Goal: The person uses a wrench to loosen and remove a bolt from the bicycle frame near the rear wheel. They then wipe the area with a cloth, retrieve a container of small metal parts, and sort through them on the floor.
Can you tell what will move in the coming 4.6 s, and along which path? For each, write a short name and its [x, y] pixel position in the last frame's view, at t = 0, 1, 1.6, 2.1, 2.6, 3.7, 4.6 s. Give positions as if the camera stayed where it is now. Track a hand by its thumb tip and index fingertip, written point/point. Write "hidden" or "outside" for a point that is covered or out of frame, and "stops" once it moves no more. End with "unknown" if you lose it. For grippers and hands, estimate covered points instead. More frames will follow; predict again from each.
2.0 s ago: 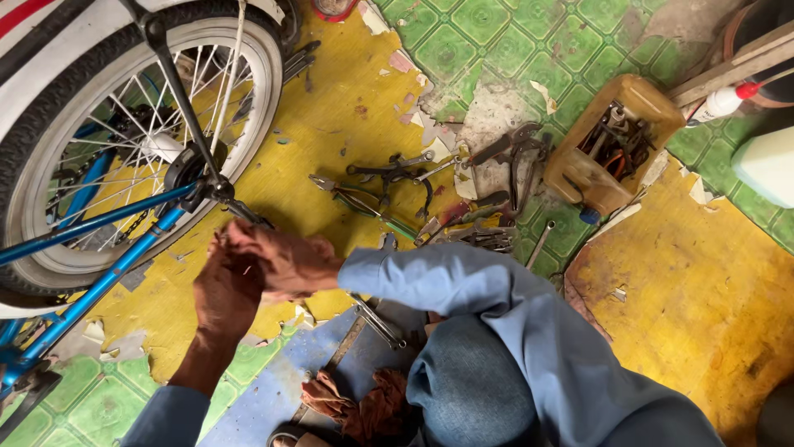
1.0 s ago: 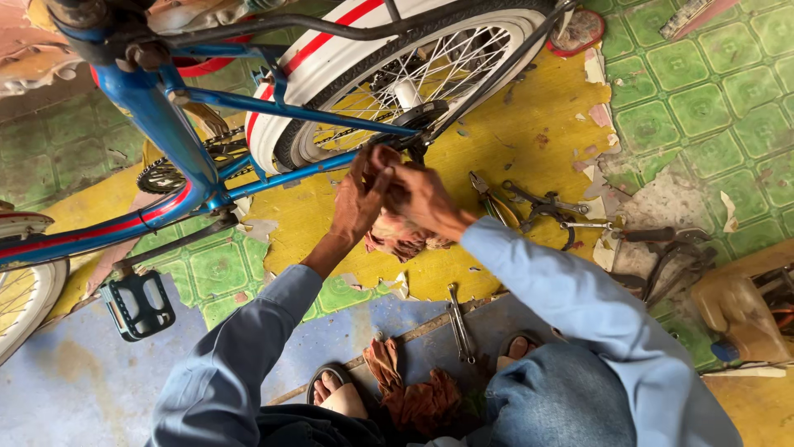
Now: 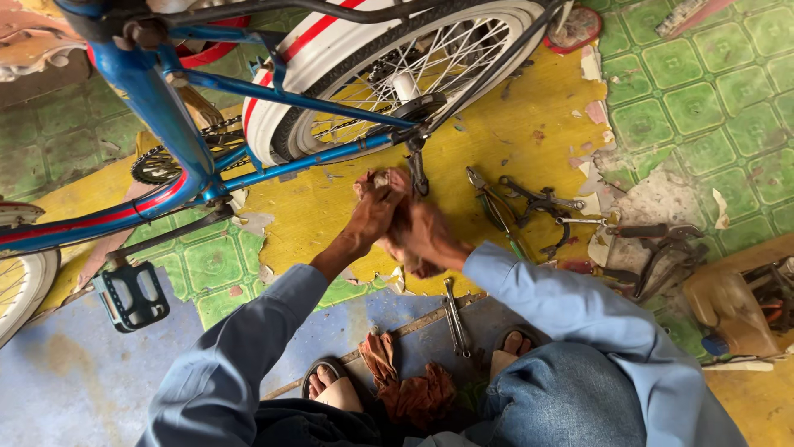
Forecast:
large pink patterned cloth: [399, 226] [380, 241] [388, 243] [388, 243] [388, 243] hidden hidden
left hand: [400, 187]/[401, 192] [380, 238]/[386, 224] [332, 286]/[328, 277] [335, 353]/[347, 339] [238, 443]/[224, 443] outside outside
right hand: [384, 220]/[383, 220] [569, 243]/[567, 231] [522, 183]/[518, 172] [378, 91]/[376, 86] unknown

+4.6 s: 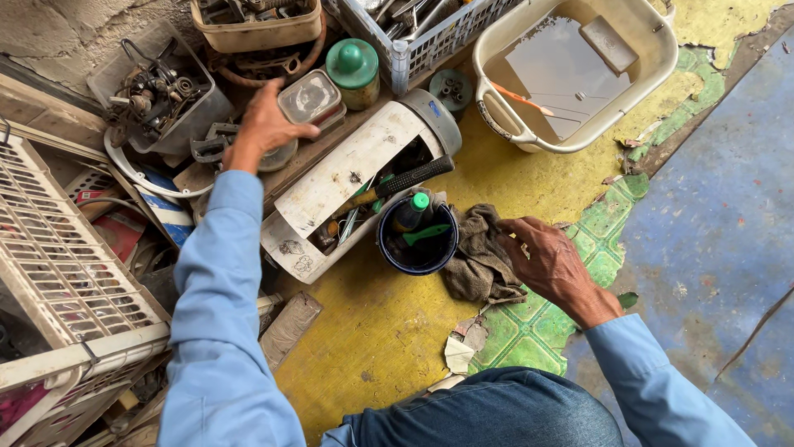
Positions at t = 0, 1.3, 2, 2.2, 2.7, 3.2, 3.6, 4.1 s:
small rectangular lidded plastic box: [310, 98] [641, 328] [358, 116] [284, 92] [305, 99] [305, 99] [305, 99] hidden
round clear plastic container: [278, 155] [278, 155] [278, 155] [278, 155] [278, 155] [272, 142] [261, 131] [471, 186]
round clear lid with knob: [266, 147] [266, 147] [266, 147] [266, 147] [266, 147] [268, 136] [243, 119] [437, 154]
left hand: [326, 131]/[282, 69] [592, 309]/[656, 293] [385, 134]/[345, 89] [325, 102]/[273, 59] [325, 101]/[270, 43] [290, 155]/[254, 97] [266, 129]/[238, 82] [400, 181]/[418, 123]
right hand: [500, 240]/[498, 226] [643, 355]/[663, 336] [578, 291]/[564, 276] [541, 264]/[530, 251] [551, 272]/[539, 263] [537, 278]/[527, 268] [546, 286]/[537, 276] [536, 307]/[537, 295]

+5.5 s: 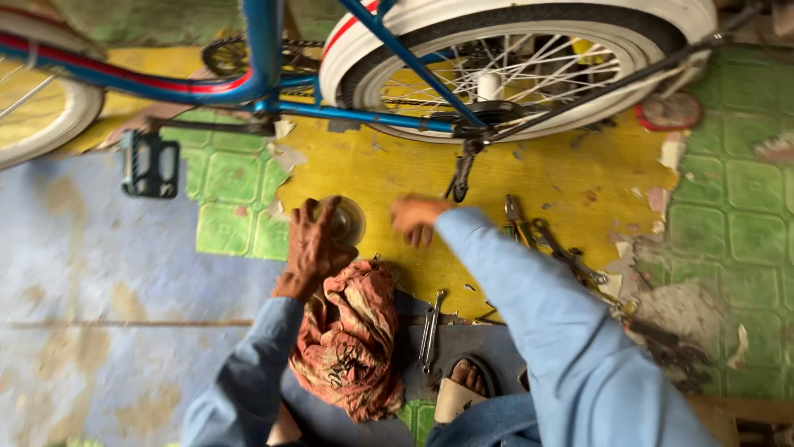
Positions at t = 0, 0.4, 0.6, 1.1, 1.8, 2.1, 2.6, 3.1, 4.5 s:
round clear plastic container: [342, 223] [392, 208] [394, 210] [391, 212] [393, 201] [376, 193] [401, 189] [403, 181] [418, 173]
round clear lid with knob: [339, 221] [376, 202] [362, 197] [303, 197] [269, 196] stops
bunch of small nuts and bolts: hidden hidden hidden [398, 215] [400, 203] [386, 202] [387, 209] stops
left hand: [357, 248]/[344, 185] [403, 231]/[397, 175] [411, 227]/[386, 174] [361, 207]/[321, 175] [397, 218]/[366, 190] [413, 229]/[369, 191] [394, 227]/[354, 195] [396, 233]/[345, 207] [385, 251]/[342, 231]
right hand: [384, 227]/[386, 231] [402, 197]/[402, 204] [407, 198]/[404, 203] [410, 206]/[395, 193] [403, 191]/[405, 183] [381, 193]/[373, 181] [405, 187]/[406, 178] [415, 179]/[389, 167] [429, 151]/[440, 119]

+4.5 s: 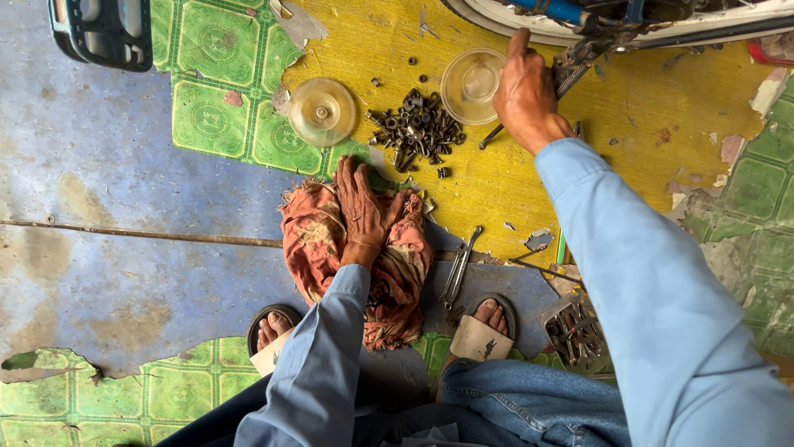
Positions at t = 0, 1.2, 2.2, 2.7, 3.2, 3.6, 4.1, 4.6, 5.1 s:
round clear plastic container: [475, 87] [499, 79] stops
slim metal bolt: hidden [453, 82] [475, 49] [476, 50] [459, 66] [451, 75] [459, 88] [506, 45] [504, 34]
right hand: [499, 58]/[524, 13] [442, 82]/[443, 70] [485, 41]/[473, 44] [485, 48]/[473, 50] [465, 68]/[457, 48] [452, 83]/[448, 55] [447, 79]/[444, 65] [495, 31]/[498, 30] [492, 21]/[497, 13]

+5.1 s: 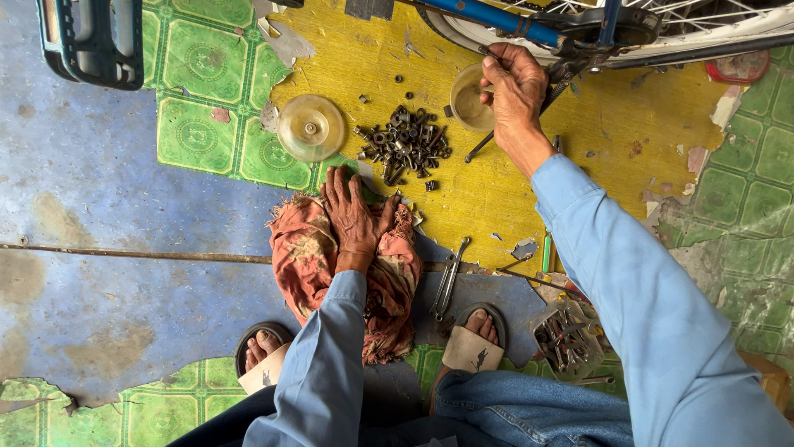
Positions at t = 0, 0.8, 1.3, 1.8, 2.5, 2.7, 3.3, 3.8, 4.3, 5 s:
bunch of small nuts and bolts: [404, 143] [404, 143] [404, 143] [404, 143] [394, 141] [397, 144] [398, 142] [396, 140] [397, 140] [421, 177]
slim metal bolt: [486, 52] [454, 94] [413, 112] hidden hidden hidden hidden hidden hidden [416, 122]
left hand: [403, 186]/[355, 161] [403, 185]/[355, 159] [410, 129]/[384, 106] [388, 112]/[389, 119] [379, 158]/[378, 163] [380, 165]/[379, 166] [381, 164]/[384, 165] [381, 164]/[383, 163] [380, 160]/[381, 160] [403, 112]/[408, 110]
right hand: [475, 41]/[480, 33] [450, 90]/[444, 80] [388, 106]/[395, 109] [386, 115]/[383, 115] [387, 164]/[372, 129] [410, 147]/[398, 123] [413, 149]/[405, 127] [412, 151]/[394, 149] [414, 158]/[403, 149] [430, 119]/[418, 109]

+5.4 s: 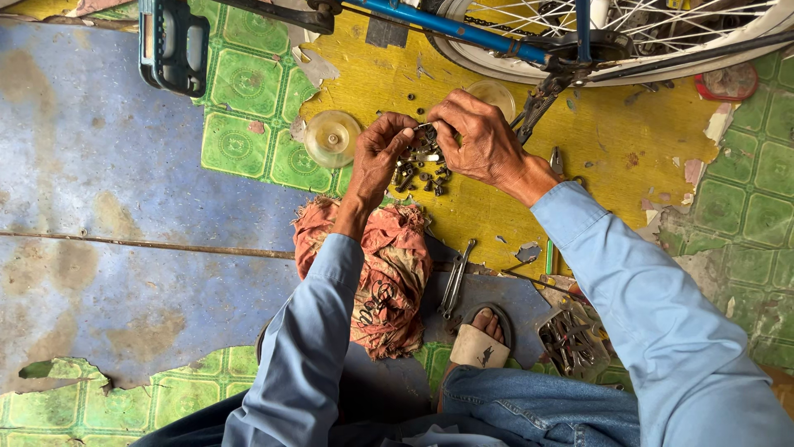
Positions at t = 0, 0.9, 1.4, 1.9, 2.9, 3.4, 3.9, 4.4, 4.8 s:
right hand: [437, 123]/[429, 117] [431, 112]/[437, 91] [427, 114]/[428, 111] [427, 114]/[425, 113] [422, 114]/[424, 114] [424, 112]/[430, 121] [422, 104]/[427, 121] [424, 112]/[417, 108] [433, 100]/[429, 119]

